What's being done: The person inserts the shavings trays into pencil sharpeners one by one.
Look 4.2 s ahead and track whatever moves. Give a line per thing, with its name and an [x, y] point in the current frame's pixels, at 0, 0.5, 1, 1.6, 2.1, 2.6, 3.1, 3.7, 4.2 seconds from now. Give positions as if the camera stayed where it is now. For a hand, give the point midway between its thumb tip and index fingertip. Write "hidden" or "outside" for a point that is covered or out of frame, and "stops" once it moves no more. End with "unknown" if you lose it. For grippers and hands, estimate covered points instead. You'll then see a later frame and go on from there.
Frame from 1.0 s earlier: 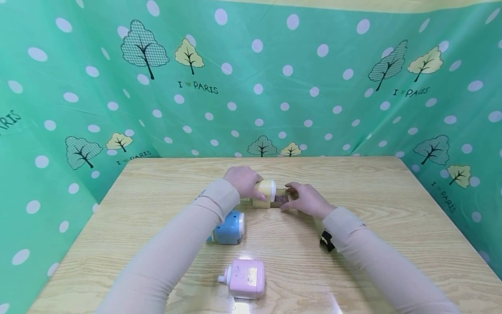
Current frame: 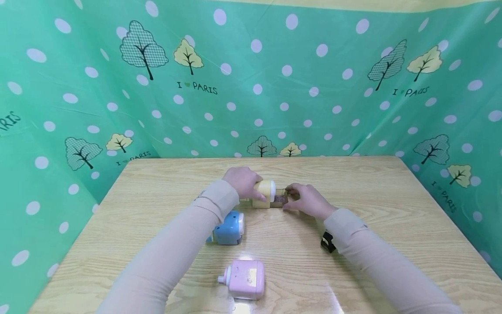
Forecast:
right hand: [282, 199] [280, 199] [280, 199] [278, 199] [275, 199] stops

